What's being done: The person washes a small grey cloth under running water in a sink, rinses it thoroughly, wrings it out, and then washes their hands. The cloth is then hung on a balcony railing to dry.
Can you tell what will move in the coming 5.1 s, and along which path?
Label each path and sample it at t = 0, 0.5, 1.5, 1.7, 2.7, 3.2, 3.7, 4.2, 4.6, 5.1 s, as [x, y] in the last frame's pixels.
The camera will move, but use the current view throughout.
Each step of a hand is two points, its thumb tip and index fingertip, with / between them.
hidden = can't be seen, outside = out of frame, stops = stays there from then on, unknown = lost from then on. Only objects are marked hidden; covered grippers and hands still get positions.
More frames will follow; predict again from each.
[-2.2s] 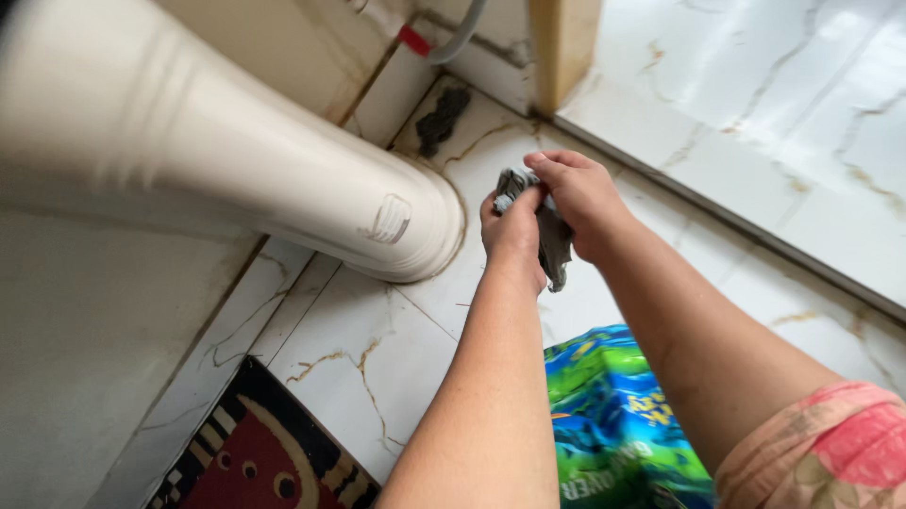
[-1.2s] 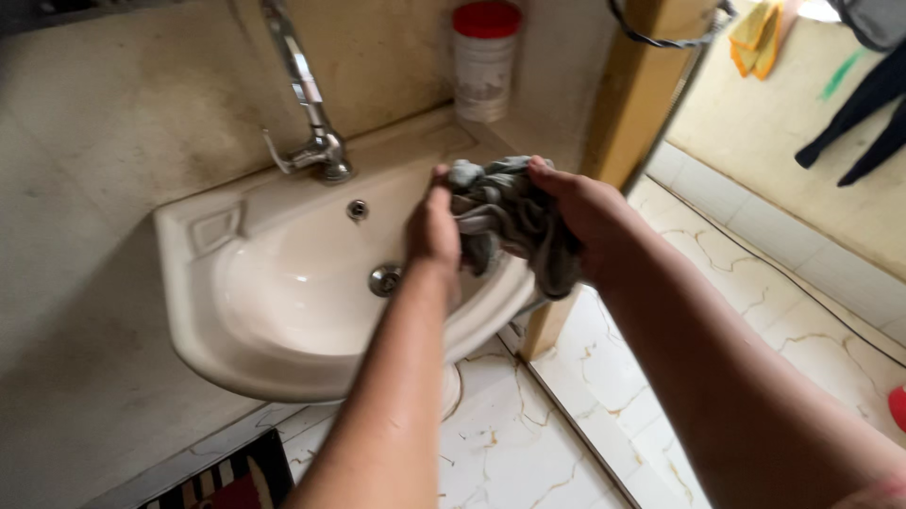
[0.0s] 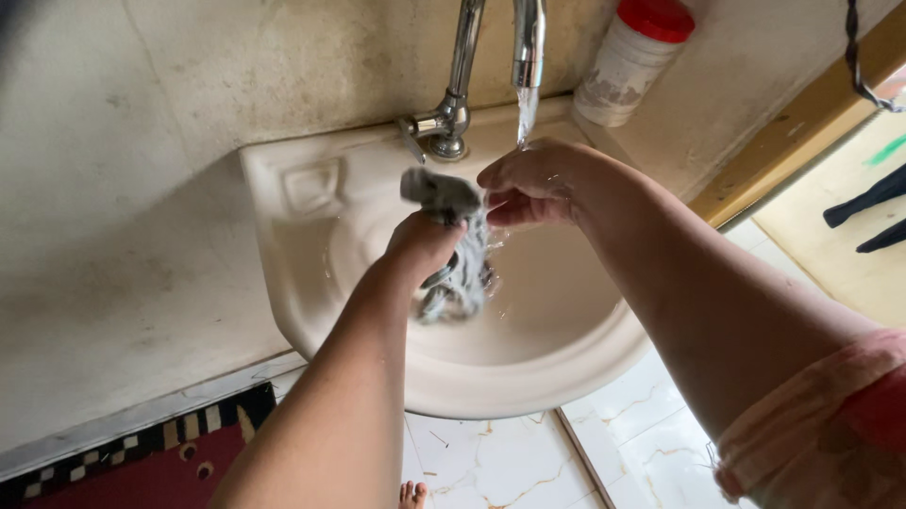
small grey cloth: [450, 247] [458, 271] [517, 233] [492, 276] [506, 243] [501, 253] [465, 253] [486, 267] [455, 242] [471, 284]
left hand: [465, 228]/[453, 233] [486, 200]/[463, 187] [487, 221]/[481, 229] [527, 232]/[530, 226] [546, 186]/[539, 189] [518, 195]/[520, 171] [482, 173]/[487, 144] [517, 293]/[516, 234] [464, 238]/[471, 226] [498, 296]/[489, 275]
right hand: [488, 181]/[482, 186] [489, 154]/[476, 154] [589, 176]/[566, 166] [537, 247]/[519, 192] [551, 182]/[557, 168] [540, 210]/[543, 206] [449, 247]/[449, 214] [480, 243]/[465, 208] [496, 198]/[467, 191] [500, 266]/[494, 255]

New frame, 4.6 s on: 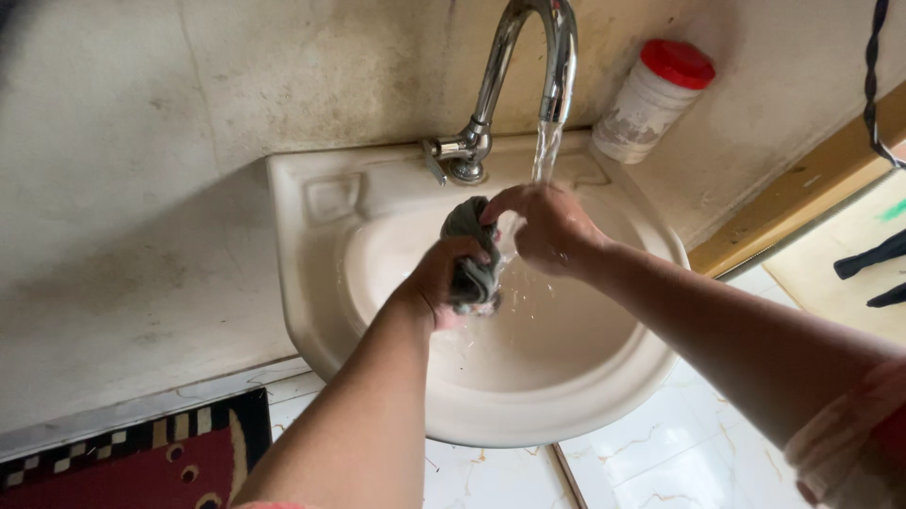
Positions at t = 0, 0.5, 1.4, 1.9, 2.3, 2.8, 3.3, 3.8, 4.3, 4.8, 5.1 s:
small grey cloth: [471, 257] [480, 301] [490, 298] [470, 313] [486, 303] [472, 303] [488, 280] [507, 318] [506, 303] [502, 261] [477, 273]
left hand: [483, 255]/[490, 244] [507, 317]/[499, 294] [509, 271]/[503, 284] [493, 334]/[484, 322] [480, 293]/[507, 276] [478, 267]/[487, 287] [508, 266]/[504, 277] [530, 347]/[516, 320] [512, 279]/[520, 275] [517, 227]/[513, 232] [484, 247]/[476, 239]
right hand: [517, 219]/[489, 208] [511, 287]/[506, 275] [513, 259]/[481, 242] [488, 312]/[486, 290] [475, 323]/[481, 316] [498, 253]/[476, 244] [542, 266]/[499, 238] [528, 316]/[528, 301] [495, 343]/[504, 337] [484, 298]/[502, 288] [460, 298]/[484, 291]

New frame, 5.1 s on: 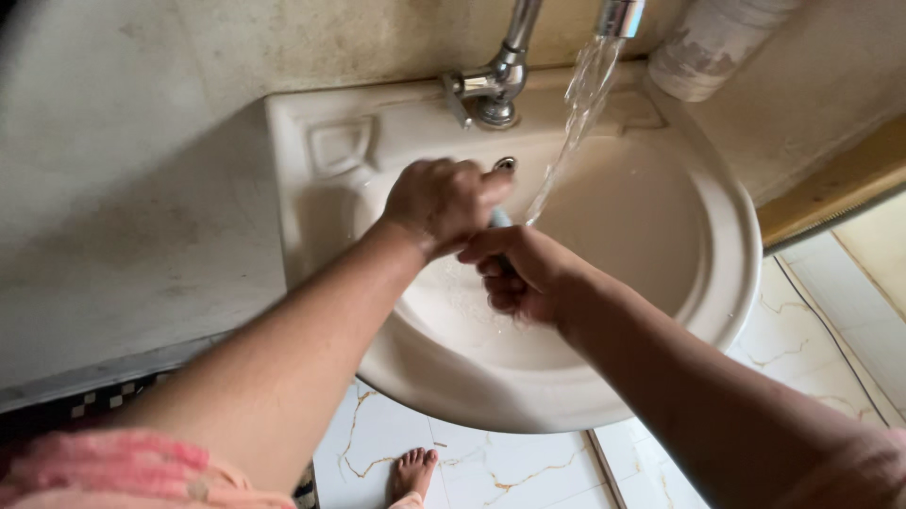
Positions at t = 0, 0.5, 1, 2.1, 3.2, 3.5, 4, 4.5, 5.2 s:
small grey cloth: [497, 225] [486, 254] [510, 251] [496, 231] [325, 138] [252, 146] [193, 160] [172, 171] [171, 179]
left hand: [506, 193]/[497, 185] [503, 216]/[501, 247] [535, 249]/[525, 246] [515, 196]/[515, 190] [366, 173]/[337, 157] [305, 165]/[278, 166] [257, 172]/[225, 178] [231, 180]/[201, 189] [224, 197]/[194, 196]
right hand: [476, 253]/[504, 245] [517, 196]/[498, 191] [533, 245]/[510, 203] [467, 267]/[495, 252] [554, 199]/[538, 188] [575, 164]/[554, 147] [587, 159]/[571, 140] [369, 173]/[380, 132] [299, 146]/[311, 91]

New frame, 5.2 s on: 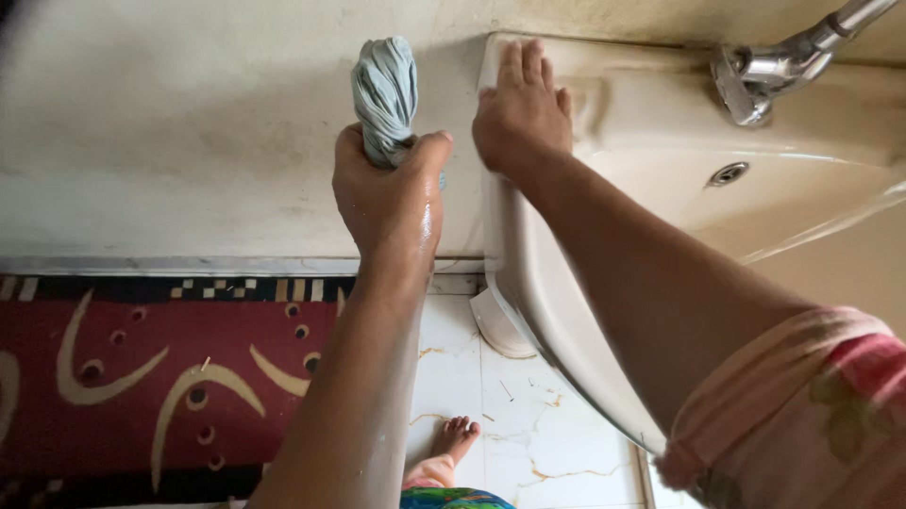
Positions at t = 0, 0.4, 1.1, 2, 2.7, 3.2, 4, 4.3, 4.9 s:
small grey cloth: [386, 110] [394, 167] [418, 244] [356, 204] [371, 205] [408, 206] [496, 279] [458, 214] [501, 194]
left hand: [434, 142]/[397, 133] [454, 194]/[413, 182] [479, 285]/[433, 273] [416, 231]/[378, 224] [425, 234]/[388, 232] [470, 237]/[425, 228] [579, 322]/[507, 285] [524, 239]/[463, 219] [498, 232]/[470, 205]
right hand: [486, 99]/[513, 41] [485, 243]/[529, 169] [780, 152]/[758, 145] [652, 152]/[613, 135] [500, 112]/[510, 57] [513, 207]/[512, 151] [711, 199]/[698, 210] [696, 142]/[671, 151] [748, 280]/[742, 296]

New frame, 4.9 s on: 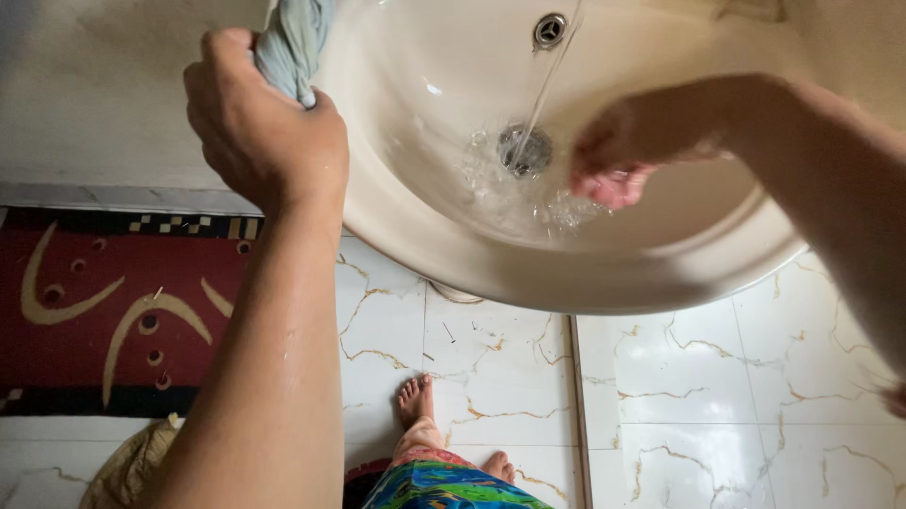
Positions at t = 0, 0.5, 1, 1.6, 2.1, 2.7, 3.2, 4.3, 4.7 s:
small grey cloth: [293, 49] [301, 60] [314, 62] [330, 68] [329, 64] [331, 65] [341, 71] [322, 47] [323, 54]
left hand: [308, 97]/[247, 51] [306, 117]/[255, 67] [319, 113]/[274, 59] [329, 113]/[286, 57] [335, 114]/[288, 60] [335, 117]/[290, 66] [340, 118]/[298, 69] [326, 98]/[281, 51] [331, 97]/[278, 51]
right hand: [583, 173]/[587, 194] [618, 244]/[611, 250] [712, 143]/[770, 64] [663, 33]/[663, 11] [527, 113]/[520, 114] [682, 2]/outside unknown

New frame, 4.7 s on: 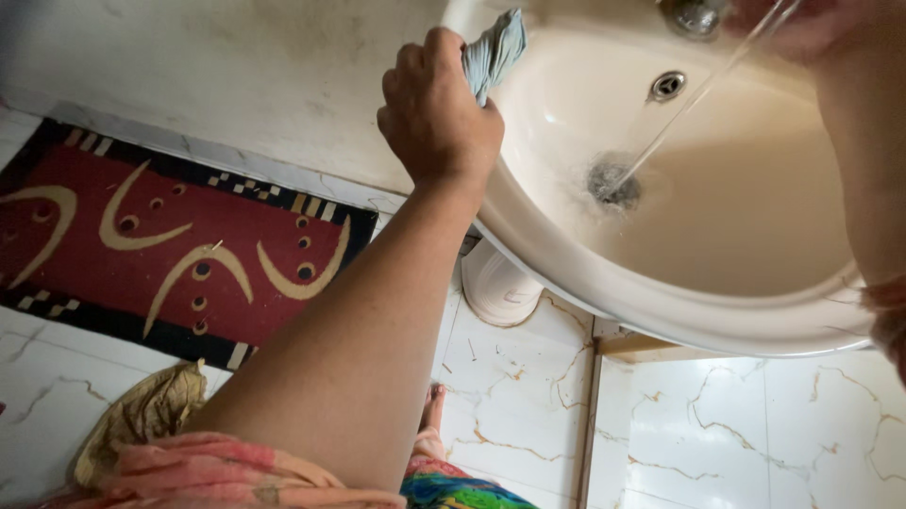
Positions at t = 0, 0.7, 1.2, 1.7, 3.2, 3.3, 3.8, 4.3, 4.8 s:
small grey cloth: [488, 59] [486, 62] [484, 55] [500, 65] [504, 86] [500, 85] [475, 54] [445, 294] [522, 413]
left hand: [478, 97]/[455, 48] [476, 97]/[454, 48] [477, 98]/[450, 45] [487, 103]/[464, 52] [488, 125]/[467, 72] [486, 124]/[465, 71] [501, 78]/[442, 72] [480, 308]/[431, 315] [545, 478]/[495, 416]
right hand: [770, 55]/[761, 49] [771, 105]/[775, 104] [747, 267]/[739, 233] [681, 127]/[675, 127] outside [515, 3]/outside [498, 134]/[498, 143] [784, 232]/[760, 230] [762, 281]/[745, 272]

